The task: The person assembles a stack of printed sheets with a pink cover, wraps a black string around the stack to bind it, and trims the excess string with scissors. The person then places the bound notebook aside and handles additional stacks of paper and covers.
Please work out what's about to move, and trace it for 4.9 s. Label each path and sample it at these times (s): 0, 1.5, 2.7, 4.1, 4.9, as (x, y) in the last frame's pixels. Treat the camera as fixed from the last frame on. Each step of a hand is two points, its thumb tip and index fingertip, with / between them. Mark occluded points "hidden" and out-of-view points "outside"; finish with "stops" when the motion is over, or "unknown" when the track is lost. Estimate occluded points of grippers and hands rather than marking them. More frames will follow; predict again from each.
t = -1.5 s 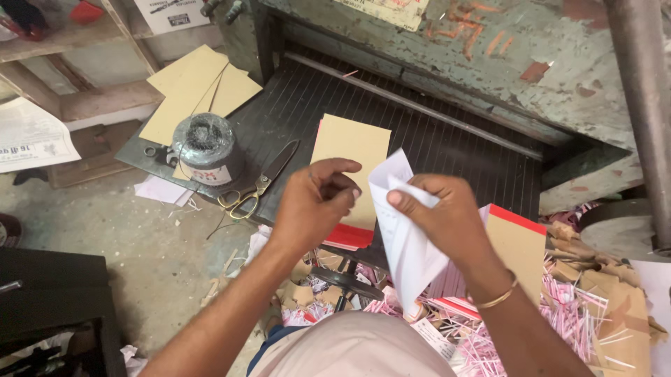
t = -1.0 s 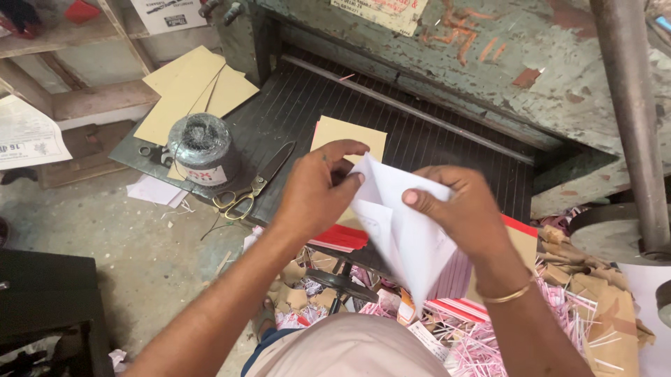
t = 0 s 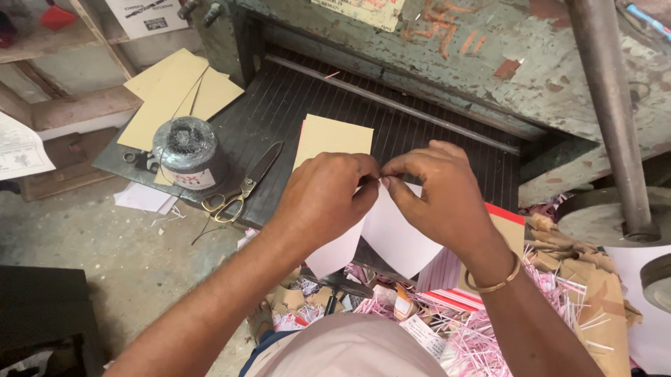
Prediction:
white printed form sheet: (372, 228) (352, 204) (307, 209) (248, 160) (307, 158)
white printed paper slip: hidden hidden (390, 217) (393, 182) (404, 179)
left hand: (374, 183)/(373, 181) (347, 178)/(342, 141) (342, 175)/(341, 142) (242, 156)/(238, 148) (287, 177)/(287, 153)
right hand: (390, 182)/(390, 177) (405, 160)/(401, 163) (400, 226)/(424, 205) (391, 173)/(397, 148) (363, 194)/(376, 170)

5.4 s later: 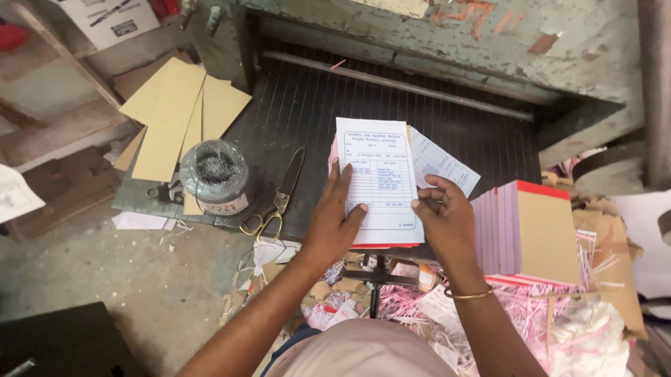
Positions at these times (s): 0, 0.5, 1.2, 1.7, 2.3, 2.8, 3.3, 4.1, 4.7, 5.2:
white printed form sheet: (377, 181) (382, 183) (394, 188) (382, 189) (396, 170) stops
stack of pink booklets with red spines: (373, 192) (376, 191) (383, 196) (374, 194) (383, 180) stops
black string: (251, 253) (251, 253) (251, 253) (239, 239) (224, 221) (331, 309) (338, 264) (329, 226) (333, 199) (321, 193)
left hand: (362, 207)/(346, 166) (364, 204)/(336, 155) (339, 180)/(366, 189) (326, 190)/(332, 191) (228, 220)/(226, 234) (294, 312)/(317, 278) (326, 248)/(326, 258) (327, 227)/(325, 226) (331, 214)/(329, 213) (311, 199)/(312, 196)
right hand: (414, 205)/(427, 181) (419, 200)/(429, 183) (420, 202)/(397, 190) (420, 219)/(402, 211) (270, 278)/(280, 247) (333, 321)/(328, 334) (382, 250)/(372, 245) (407, 224)/(409, 218) (405, 167)/(410, 171) (412, 156)/(415, 159)

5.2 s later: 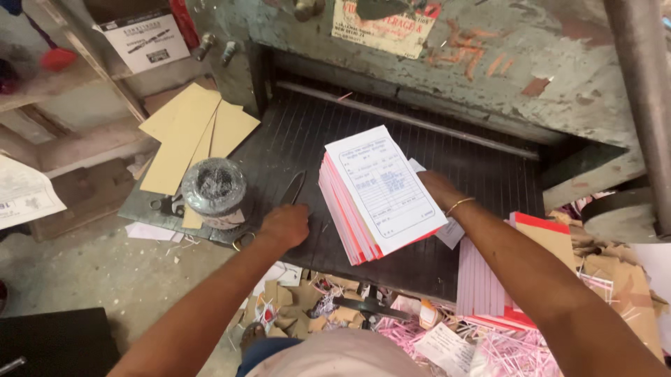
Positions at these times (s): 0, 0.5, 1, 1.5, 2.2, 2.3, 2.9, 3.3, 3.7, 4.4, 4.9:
black string: (315, 213) (421, 167) (420, 167) (446, 151) (448, 136) (446, 135) (346, 194) (365, 192) (359, 194) (375, 179) (377, 178)
left hand: (301, 217)/(302, 214) (321, 218)/(318, 204) (351, 189)/(342, 197) (295, 224)/(298, 227) (297, 239)/(298, 243) (301, 230)/(299, 233) (362, 164)/(358, 164) (382, 156)/(379, 149) (384, 157)/(381, 151) (367, 166)/(373, 131) (358, 173)/(366, 139)
right hand: (405, 180)/(409, 184) (426, 152)/(422, 164) (431, 165)/(430, 176) (488, 131)/(482, 139) (482, 121)/(468, 124) (481, 118)/(463, 127) (400, 169)/(389, 173) (361, 174)/(367, 169) (366, 168)/(372, 170) (407, 204)/(412, 202) (411, 197)/(416, 195)

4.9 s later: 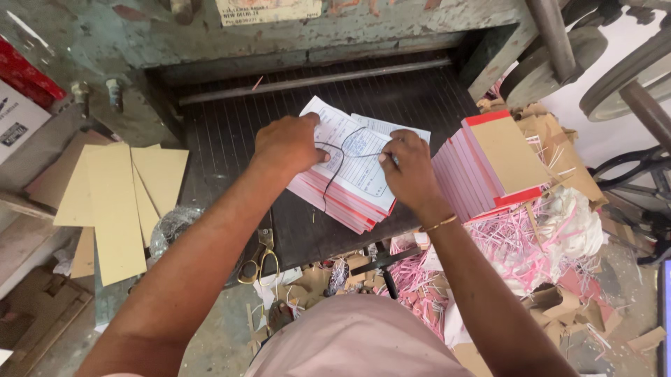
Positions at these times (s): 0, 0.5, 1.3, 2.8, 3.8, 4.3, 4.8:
black string: (342, 156) (341, 153) (352, 149) (351, 159) (315, 136) (340, 120) (309, 134)
left hand: (326, 161)/(315, 124) (321, 155)/(313, 127) (339, 129)/(335, 125) (386, 103)/(375, 106) (355, 132)/(346, 131) (313, 129)/(306, 122) (297, 143)/(290, 142)
right hand: (382, 158)/(386, 154) (360, 171)/(375, 177) (366, 166)/(366, 169) (329, 172)/(329, 181) (287, 113)/(305, 125) (351, 150)/(351, 137) (334, 116)/(333, 115)

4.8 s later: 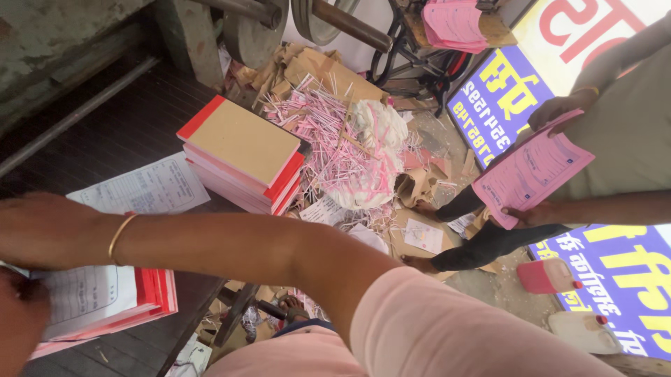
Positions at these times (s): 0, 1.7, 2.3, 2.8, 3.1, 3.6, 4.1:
black string: (26, 274) hidden (22, 295) (42, 302) (52, 310) (41, 276) (46, 273)
right hand: outside/(3, 249) (54, 278)/(24, 269) (23, 280)/(24, 275) (25, 289)/outside (51, 281)/(25, 282) (63, 282)/(47, 270) (65, 265)/(43, 264)

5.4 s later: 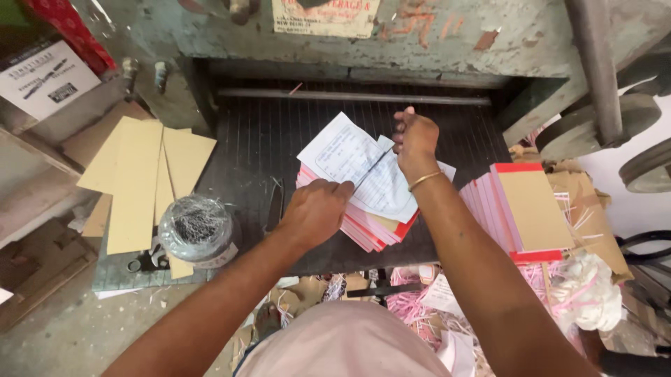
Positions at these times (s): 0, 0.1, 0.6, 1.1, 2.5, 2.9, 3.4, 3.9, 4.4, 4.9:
white printed form sheet: (362, 170) (362, 170) (362, 170) (362, 170) (411, 236) (422, 269) (397, 237) (358, 187) stops
stack of pink booklets with red spines: (359, 191) (359, 191) (359, 191) (359, 191) (403, 242) (413, 272) (387, 246) (355, 195) stops
black string: (369, 171) (366, 175) (353, 158) (375, 174) (414, 231) (427, 268) (412, 245) (368, 193) (358, 183) (352, 177)
left hand: (338, 200)/(343, 193) (330, 196)/(334, 191) (305, 154)/(307, 152) (319, 167)/(321, 167) (334, 271)/(339, 276) (347, 284)/(352, 284) (369, 280)/(375, 273) (352, 283)/(360, 281) (358, 258)/(358, 260) (358, 255)/(353, 257)
right hand: (404, 108)/(394, 120) (395, 110)/(392, 124) (342, 201)/(370, 141) (414, 176)/(432, 156) (452, 251)/(430, 251) (451, 271)/(433, 272) (384, 274)/(360, 286) (365, 259)/(351, 278) (364, 258)/(367, 247) (418, 189)/(425, 171)

